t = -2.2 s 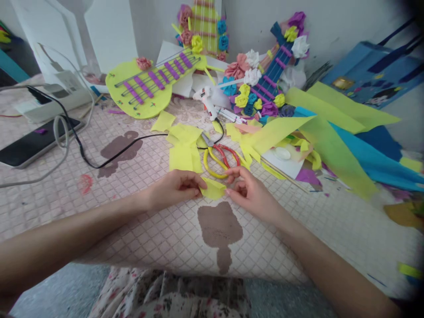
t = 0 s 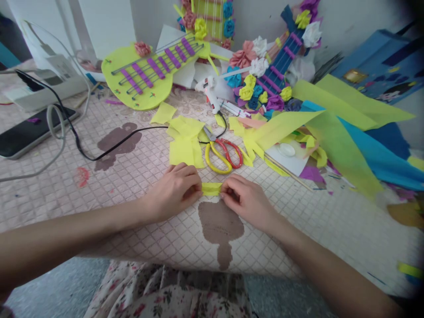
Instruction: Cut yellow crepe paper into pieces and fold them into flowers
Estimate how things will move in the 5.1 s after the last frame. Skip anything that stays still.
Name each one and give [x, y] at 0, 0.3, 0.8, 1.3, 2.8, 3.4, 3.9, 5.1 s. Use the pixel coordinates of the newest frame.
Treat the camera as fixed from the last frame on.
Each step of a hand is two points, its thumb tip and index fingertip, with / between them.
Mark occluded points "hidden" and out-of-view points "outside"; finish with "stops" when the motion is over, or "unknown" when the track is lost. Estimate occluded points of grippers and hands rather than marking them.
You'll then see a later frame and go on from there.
left hand: [199, 190]/[197, 193] [198, 189]/[196, 193] [197, 188]/[195, 193] [198, 188]/[198, 188] [201, 191]/[205, 187] [199, 192]/[198, 189] stops

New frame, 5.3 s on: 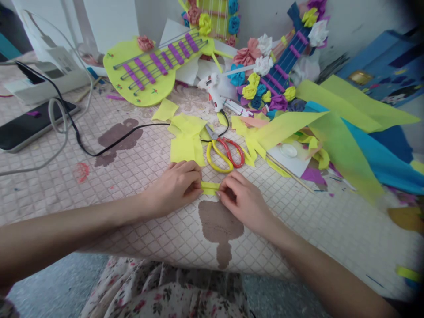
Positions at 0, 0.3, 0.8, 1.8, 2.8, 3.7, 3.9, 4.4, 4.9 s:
left hand: [199, 188]/[197, 189] [198, 188]/[198, 188] [205, 191]/[201, 190] [203, 191]/[202, 190] [202, 180]/[197, 182] [210, 187]/[209, 177] [209, 185]/[208, 185] stops
right hand: [223, 193]/[223, 196] [223, 193]/[223, 195] [219, 191]/[220, 192] [220, 191]/[218, 193] [222, 183]/[223, 188] [222, 185]/[221, 188] [221, 187]/[220, 188] [214, 187]/[214, 187] [221, 178]/[216, 182]

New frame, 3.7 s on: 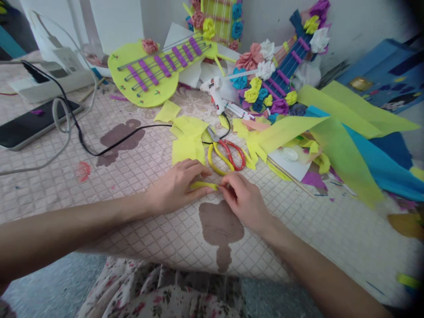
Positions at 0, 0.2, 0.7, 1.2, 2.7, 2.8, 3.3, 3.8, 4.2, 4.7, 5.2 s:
yellow crepe paper strip: [205, 185] [206, 184] [214, 184] [214, 183] [211, 178] [214, 181] [213, 180] [216, 179] [220, 179] [222, 178] [209, 144]
left hand: [211, 189]/[210, 179] [210, 187]/[209, 187] [212, 185]/[212, 186] [211, 184]/[211, 185] [210, 170]/[209, 179] [214, 176]/[212, 182] [216, 179]/[212, 184] [215, 179]/[211, 181] [216, 178]/[208, 183] [215, 179]/[207, 184] [200, 150]/[192, 157]
right hand: [223, 187]/[222, 190] [221, 189]/[221, 190] [214, 189]/[215, 190] [223, 180]/[217, 184] [226, 177]/[224, 182] [223, 179]/[222, 184] [221, 179]/[221, 184] [227, 176]/[226, 183] [232, 175]/[231, 182] [237, 174]/[234, 180] [223, 159]/[226, 148]

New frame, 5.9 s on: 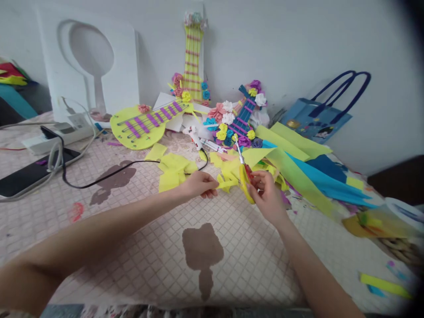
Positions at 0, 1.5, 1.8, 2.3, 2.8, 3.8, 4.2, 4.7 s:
yellow crepe paper strip: [225, 184] [217, 188] stops
red and yellow handled scissors: [245, 172] [233, 195] stops
yellow crepe paper square: [170, 183] [167, 187] [168, 190] [185, 203] [183, 209] [182, 211] stops
left hand: [219, 184]/[215, 189] [173, 195]/[174, 190] [176, 194]/[176, 199] [178, 211]/[186, 209] [180, 219]/[183, 225] [178, 219]/[177, 226] [179, 221]/[179, 226] [179, 223]/[179, 226]
right hand: [248, 184]/[253, 176] [203, 201]/[201, 202] [202, 206]/[197, 196] [204, 216]/[200, 218] [200, 223]/[195, 224] [198, 228]/[196, 230] stops

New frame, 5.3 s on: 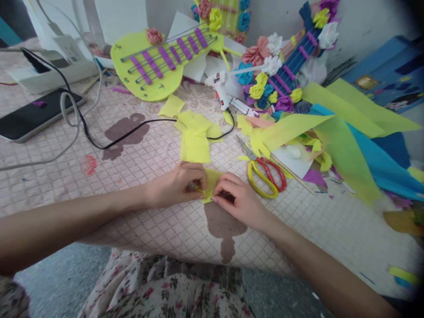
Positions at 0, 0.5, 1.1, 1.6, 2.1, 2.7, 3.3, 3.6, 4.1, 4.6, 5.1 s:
left hand: [203, 194]/[203, 193] [205, 192]/[203, 195] [202, 189]/[201, 194] [202, 192]/[203, 194] [202, 193]/[202, 197] [203, 191]/[201, 194] [202, 191]/[204, 192] [204, 192]/[202, 196] [203, 207]/[203, 195] [205, 197]/[206, 190] [201, 193]/[201, 196]

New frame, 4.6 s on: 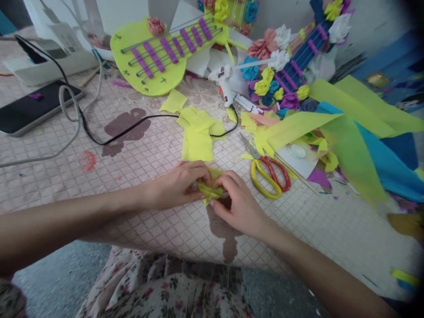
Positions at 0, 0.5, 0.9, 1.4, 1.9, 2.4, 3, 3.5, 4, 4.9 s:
yellow crepe paper square: [211, 187] [212, 185] [212, 183] [212, 183] [210, 189] [209, 187] [211, 185] [212, 183] [212, 185] [217, 176]
left hand: [208, 196]/[209, 189] [204, 191]/[203, 195] [204, 191]/[205, 193] [204, 192]/[204, 195] [201, 205]/[204, 194] [201, 182]/[207, 188] [210, 200]/[210, 181] [210, 200]/[208, 189] [211, 205]/[206, 191] [212, 179]/[201, 181]
right hand: [215, 200]/[214, 193] [216, 196]/[216, 197] [216, 195]/[216, 196] [215, 196]/[214, 196] [208, 209]/[212, 196] [219, 193]/[215, 195] [225, 180]/[223, 170] [218, 186]/[220, 172] [220, 175]/[221, 166] [226, 175]/[231, 162]

